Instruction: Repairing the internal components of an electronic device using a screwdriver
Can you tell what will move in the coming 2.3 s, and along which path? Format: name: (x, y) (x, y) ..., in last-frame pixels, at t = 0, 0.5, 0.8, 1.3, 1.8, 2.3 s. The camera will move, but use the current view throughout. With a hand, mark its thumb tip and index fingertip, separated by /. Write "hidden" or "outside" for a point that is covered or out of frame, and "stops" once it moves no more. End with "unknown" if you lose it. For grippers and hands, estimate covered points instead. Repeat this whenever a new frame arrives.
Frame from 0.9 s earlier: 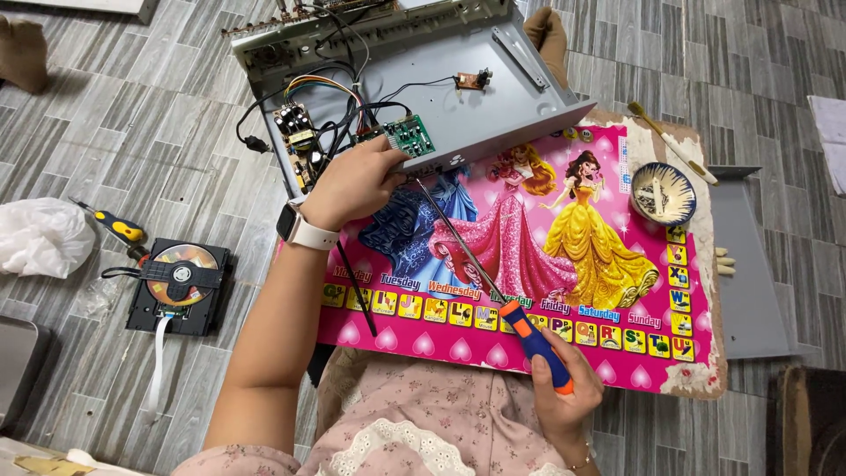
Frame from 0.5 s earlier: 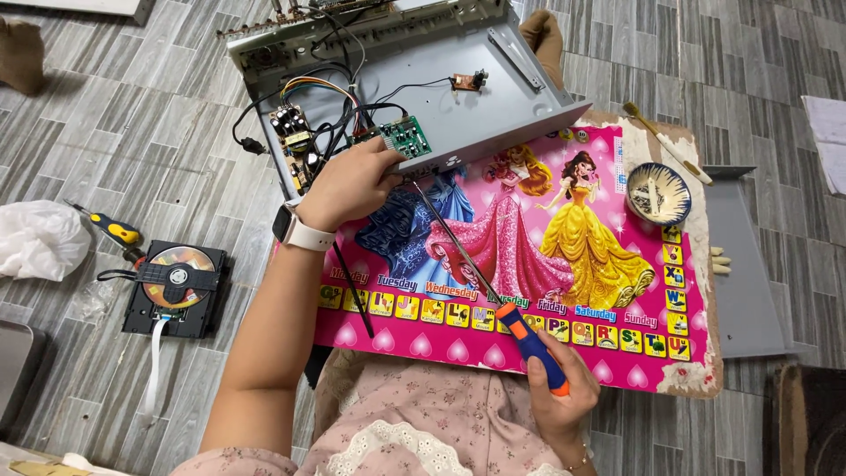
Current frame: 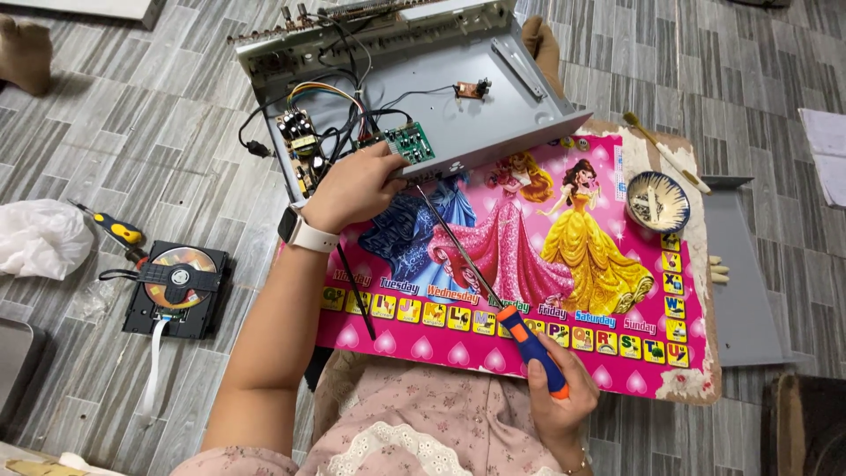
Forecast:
blue and orange screwdriver: (500, 305) (501, 308) (482, 308) (470, 308) (483, 312) (484, 312)
right hand: (532, 362)/(544, 338) (531, 362)/(546, 338) (507, 378)/(521, 357) (482, 365)/(496, 357) (494, 367)/(507, 357) (515, 382)/(526, 352)

